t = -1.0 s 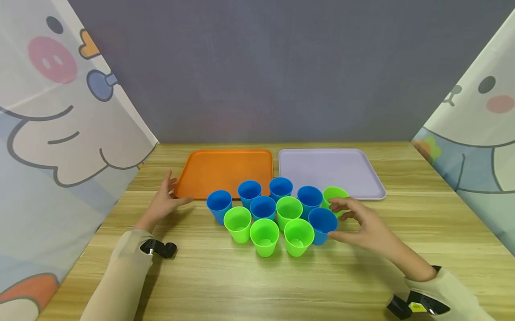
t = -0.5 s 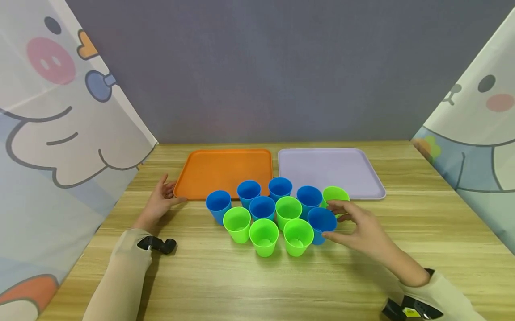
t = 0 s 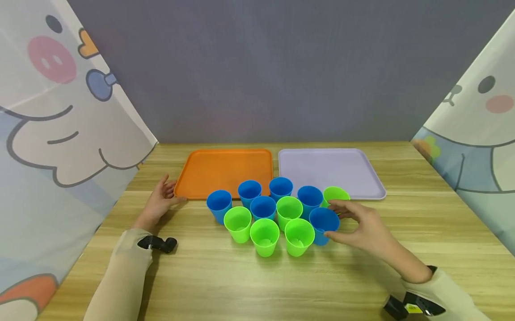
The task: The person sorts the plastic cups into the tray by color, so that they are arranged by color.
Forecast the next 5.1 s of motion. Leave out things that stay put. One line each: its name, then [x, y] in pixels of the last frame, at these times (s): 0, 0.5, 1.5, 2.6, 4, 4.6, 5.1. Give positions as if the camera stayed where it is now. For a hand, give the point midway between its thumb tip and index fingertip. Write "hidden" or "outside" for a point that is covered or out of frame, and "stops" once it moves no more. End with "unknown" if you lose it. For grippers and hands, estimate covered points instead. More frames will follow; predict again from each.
blue plastic cup: [323, 225] [325, 221] [304, 177] [270, 144] [263, 157] stops
right hand: [330, 224] [334, 216] [311, 170] [270, 132] [261, 146] [262, 149] [266, 147]

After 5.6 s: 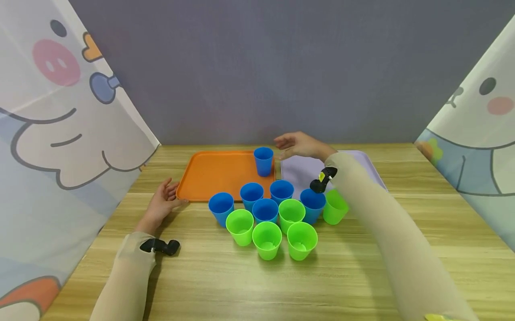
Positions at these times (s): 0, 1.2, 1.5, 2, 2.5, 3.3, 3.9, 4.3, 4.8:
blue plastic cup: [312, 205] [312, 205] [312, 205] [312, 205] [311, 204] [310, 192] [298, 171] [286, 166] [274, 167]
right hand: [276, 149] [304, 184] [309, 193] [313, 203] [313, 204] [311, 187] [298, 166] [285, 161] [272, 162]

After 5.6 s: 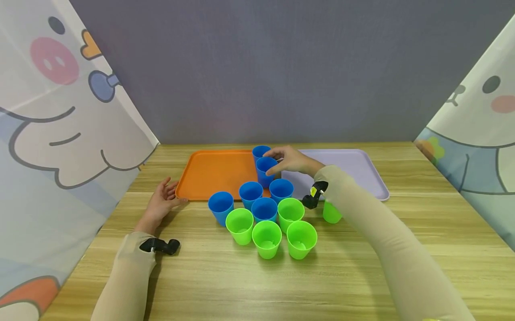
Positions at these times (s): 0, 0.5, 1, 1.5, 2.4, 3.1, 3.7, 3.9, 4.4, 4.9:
blue plastic cup: [281, 191] [281, 191] [281, 191] [281, 191] [281, 191] [281, 191] [278, 192] [278, 191] [279, 185] [278, 177]
right hand: [264, 166] [263, 167] [262, 167] [272, 161] [283, 180] [282, 190] [279, 191] [279, 191] [280, 183] [277, 172]

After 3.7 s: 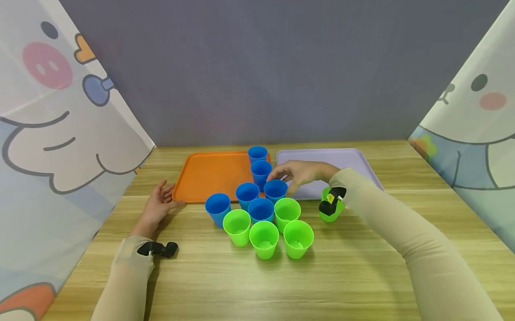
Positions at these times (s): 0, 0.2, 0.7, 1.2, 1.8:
blue plastic cup: [276, 192] [275, 192] [277, 186] [275, 177] [260, 168]
right hand: [276, 191] [277, 191] [278, 183] [274, 172] [259, 160]

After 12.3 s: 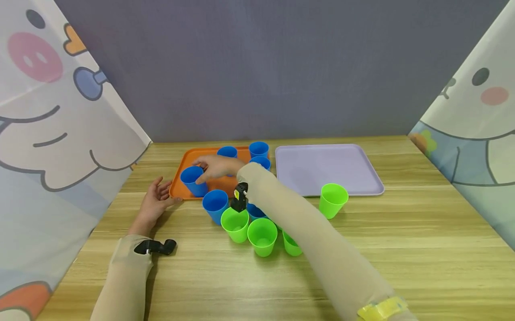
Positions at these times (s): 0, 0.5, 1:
right hand: [188, 174] [195, 171] [201, 186]

